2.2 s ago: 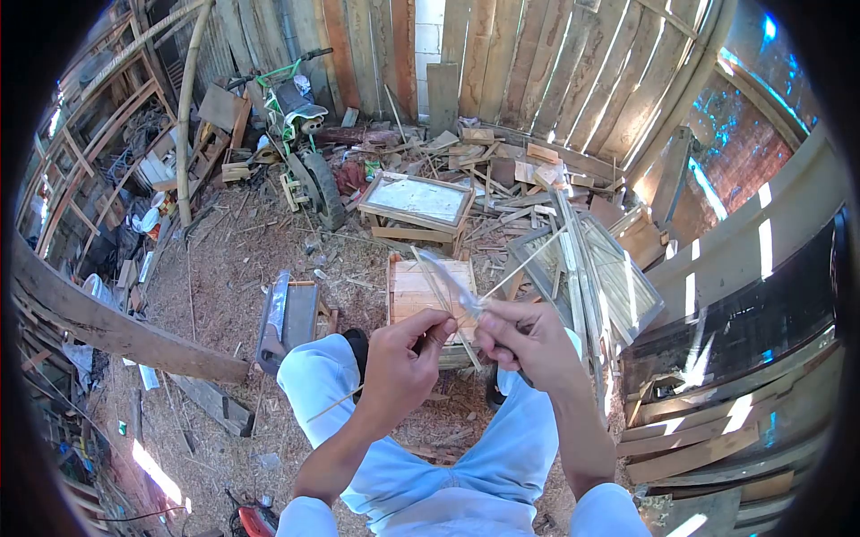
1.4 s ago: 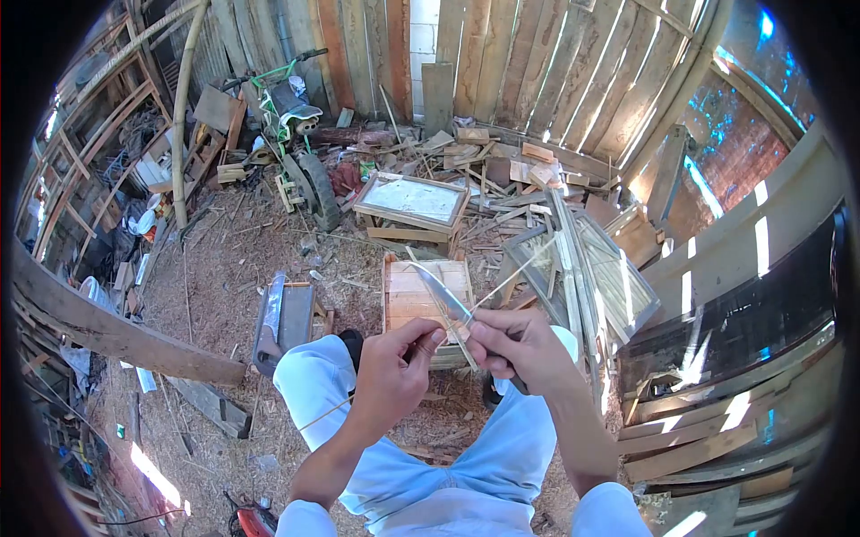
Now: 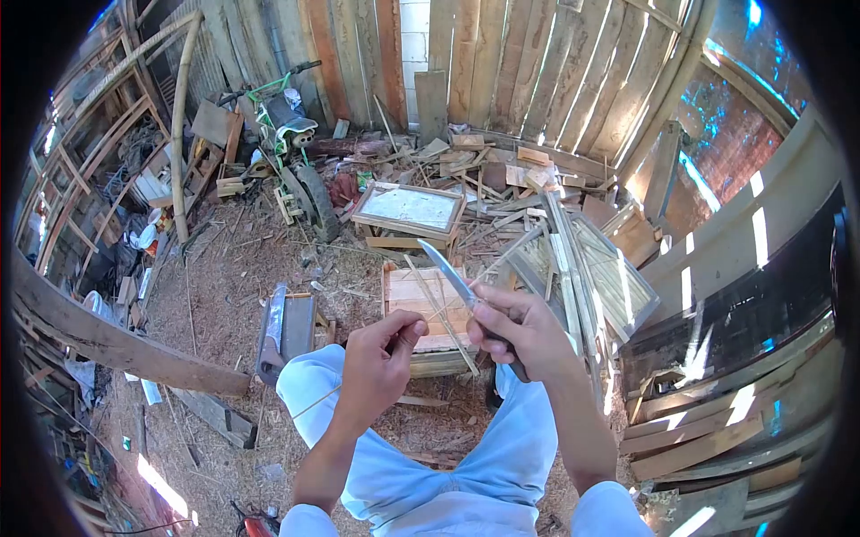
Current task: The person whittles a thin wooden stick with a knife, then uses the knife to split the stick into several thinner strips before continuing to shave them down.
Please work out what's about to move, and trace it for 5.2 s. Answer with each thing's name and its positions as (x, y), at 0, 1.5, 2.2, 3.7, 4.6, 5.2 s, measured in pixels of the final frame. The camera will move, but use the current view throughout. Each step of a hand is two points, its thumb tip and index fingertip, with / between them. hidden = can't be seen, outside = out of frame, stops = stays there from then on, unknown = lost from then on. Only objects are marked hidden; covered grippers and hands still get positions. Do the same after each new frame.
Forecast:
knife with dark handle: (474, 306) (480, 270) (522, 222) (462, 304) (476, 294) (472, 278)
thin wooden stick: (433, 320) (383, 239) (477, 258) (463, 289) (481, 291) (482, 272)
left hand: (419, 325)/(420, 323) (426, 254)/(430, 251) (372, 346)/(374, 336) (421, 336)/(435, 335) (429, 346)/(438, 356) (432, 318)/(437, 311)
right hand: (481, 305)/(465, 283) (468, 281)/(469, 291) (507, 235)/(501, 229) (474, 319)/(456, 291) (489, 306)/(468, 290) (484, 290)/(468, 300)

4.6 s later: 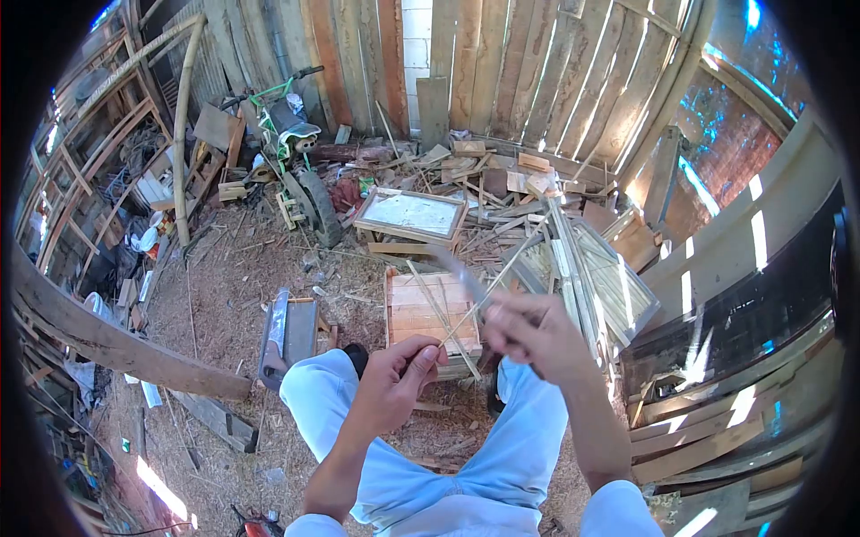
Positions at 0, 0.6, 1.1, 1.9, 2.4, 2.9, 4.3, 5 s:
knife with dark handle: (482, 298) (479, 283) (470, 306) (462, 327) (480, 303) (507, 263) (459, 304) (459, 315)
thin wooden stick: (486, 295) (488, 277) (491, 278) (500, 279) (499, 275) (500, 276) (463, 298) (449, 322)
left hand: (436, 350)/(445, 359) (439, 322)/(444, 315) (439, 336)/(438, 328) (443, 340)/(457, 348) (443, 345)/(452, 360) (438, 357)/(447, 368) (439, 330)/(446, 325) (431, 343)/(430, 334)
right hand: (496, 309)/(474, 294) (491, 294)/(475, 304) (484, 317)/(465, 323) (477, 339)/(454, 328) (494, 310)/(477, 314) (518, 276)/(501, 262) (469, 319)/(448, 302) (471, 326)/(452, 319)

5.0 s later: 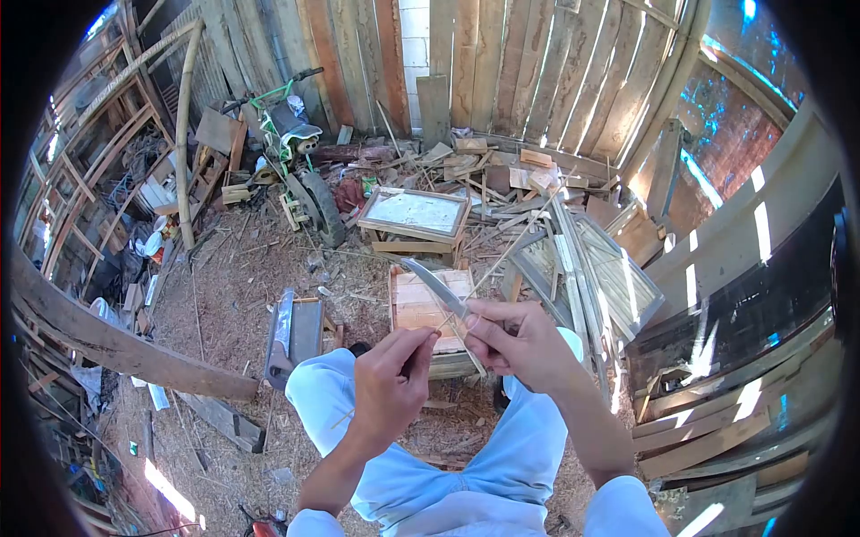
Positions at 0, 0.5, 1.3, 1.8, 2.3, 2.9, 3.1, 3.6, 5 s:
knife with dark handle: (460, 310) (517, 270) (469, 302) (539, 251) (534, 249) (501, 283) (514, 270) (540, 242) (500, 231)
thin wooden stick: (450, 317) (456, 326) (447, 307) (433, 322) (408, 291) (440, 317) (433, 321) (417, 272) (474, 238)
left hand: (432, 339)/(431, 329) (434, 350)/(435, 344) (434, 322)/(435, 314) (412, 344)/(414, 335) (394, 317)/(393, 311) (425, 335)/(427, 327) (417, 341)/(419, 331) (399, 309)/(398, 305) (459, 267)/(467, 267)
right hand: (472, 321)/(453, 315) (521, 274)/(502, 264) (475, 310)/(455, 297) (544, 248)/(526, 237) (537, 255)/(526, 242) (506, 276)/(488, 276) (516, 262)/(498, 258) (547, 249)/(532, 233) (488, 243)/(486, 249)

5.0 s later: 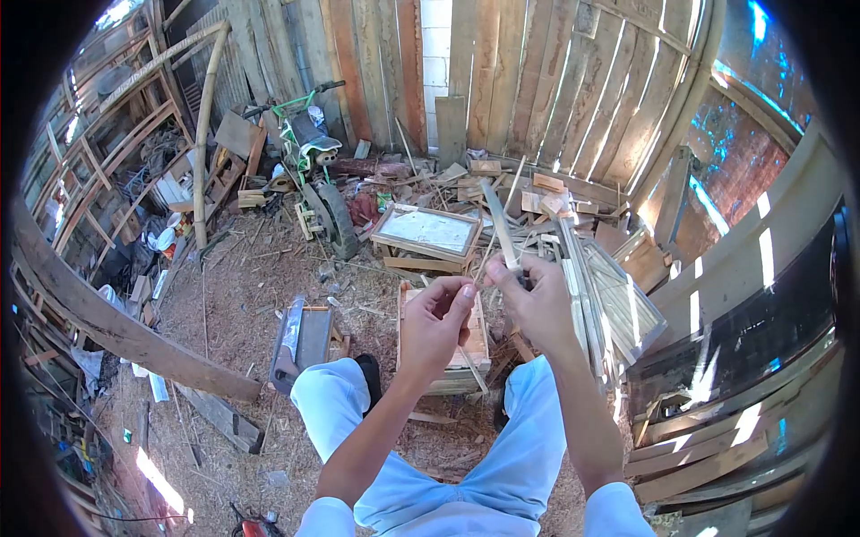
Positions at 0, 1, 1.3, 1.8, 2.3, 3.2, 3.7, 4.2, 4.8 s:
knife with dark handle: (509, 252) (514, 286) (490, 276) (503, 275) (487, 305) (482, 319) (510, 295) (495, 309) (524, 288)
thin wooden stick: (485, 258) (394, 267) (479, 285) (463, 288) (472, 307) (472, 317) (468, 329) (471, 320) (461, 326)
left hand: (469, 284)/(476, 284) (401, 265)/(399, 261) (444, 326)/(449, 313) (449, 338)/(456, 335) (447, 338)/(450, 334) (455, 335)/(455, 334) (448, 351)/(445, 345) (450, 343)/(449, 336) (441, 343)/(441, 340)
right hand: (498, 263)/(496, 269) (507, 297)/(498, 298) (499, 269)/(476, 272) (510, 271)/(493, 257) (491, 305)/(480, 309) (486, 320)/(473, 305) (515, 296)/(500, 286) (503, 305)/(486, 300) (527, 287)/(512, 277)

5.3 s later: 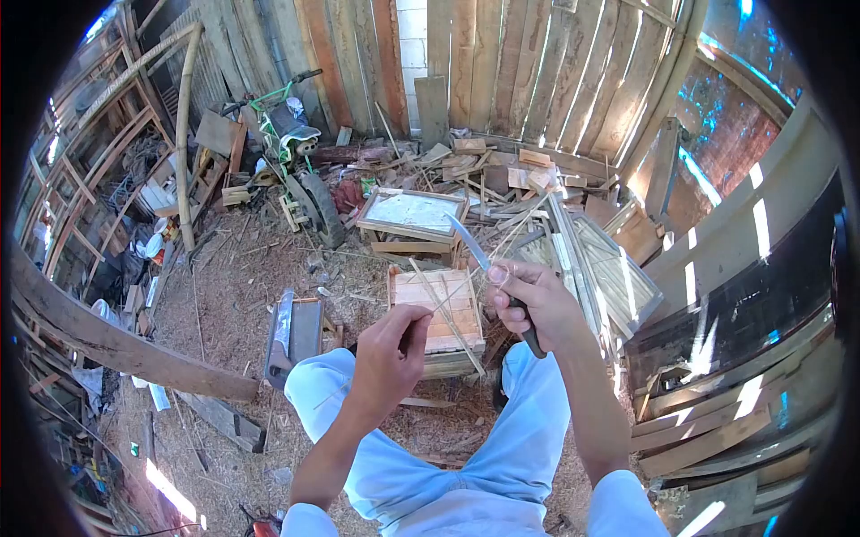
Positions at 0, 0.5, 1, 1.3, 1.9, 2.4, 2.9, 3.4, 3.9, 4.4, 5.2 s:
knife with dark handle: (492, 277) (459, 278) (490, 255) (524, 237) (466, 275) (494, 267) (507, 261) (448, 301) (449, 313) (488, 290) (482, 283)
thin wooden stick: (441, 305) (429, 296) (424, 307) (404, 301) (428, 289) (427, 306) (418, 304) (431, 309) (436, 316) (440, 322) (417, 253)
left hand: (427, 320)/(426, 314) (417, 308)/(416, 308) (415, 318)/(412, 318) (392, 313)/(390, 311) (418, 306)/(417, 298) (418, 325)/(418, 314) (405, 327)/(405, 314) (429, 308)/(429, 303) (433, 318)/(430, 314) (430, 330)/(429, 325) (420, 260)/(427, 258)
right hand: (495, 267)/(478, 265) (459, 272)/(446, 269) (492, 247)/(476, 244) (525, 226)/(512, 218) (468, 273)/(454, 259) (499, 262)/(480, 253) (511, 256)/(495, 244) (459, 303)/(441, 305) (459, 317)/(441, 318) (499, 286)/(477, 278) (465, 289)/(467, 279)

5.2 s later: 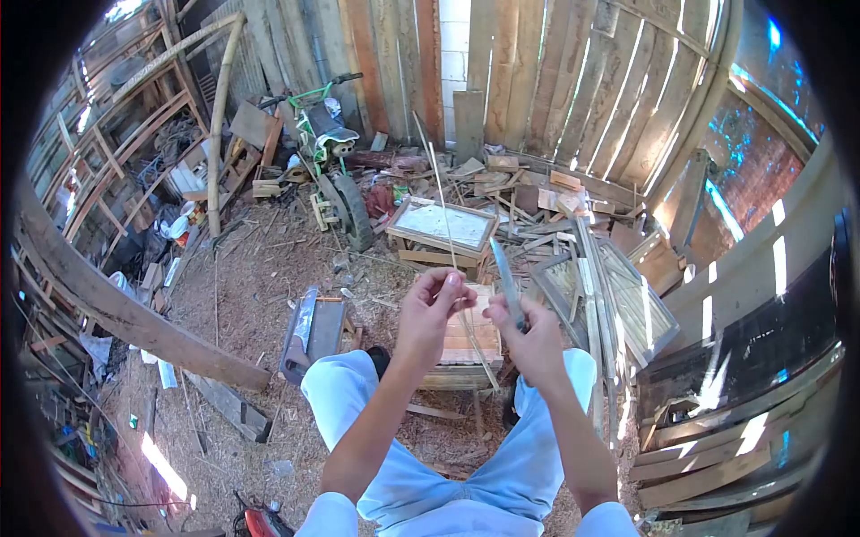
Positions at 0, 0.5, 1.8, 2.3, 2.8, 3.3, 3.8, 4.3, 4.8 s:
knife with dark handle: (513, 301) (488, 334) (495, 326) (495, 344) (524, 254) (535, 317) (493, 373) (510, 337) (491, 358)
thin wooden stick: (454, 266) (429, 271) (413, 239) (406, 235) (439, 232) (480, 354) (470, 383) (447, 376) (451, 381)
left hand: (457, 272)/(463, 272) (409, 235)/(413, 227) (413, 238)/(415, 231) (398, 227)/(405, 225) (437, 223)/(447, 220) (465, 362)/(469, 359) (462, 388)/(465, 382) (437, 383)/(439, 381) (445, 386)/(447, 384)
right hand: (497, 304)/(499, 296) (470, 350)/(469, 346) (478, 336)/(478, 334) (480, 356)/(481, 352) (527, 264)/(509, 243) (542, 320)/(517, 312) (501, 377)/(484, 374) (513, 339)/(501, 335) (496, 358)/(481, 353)

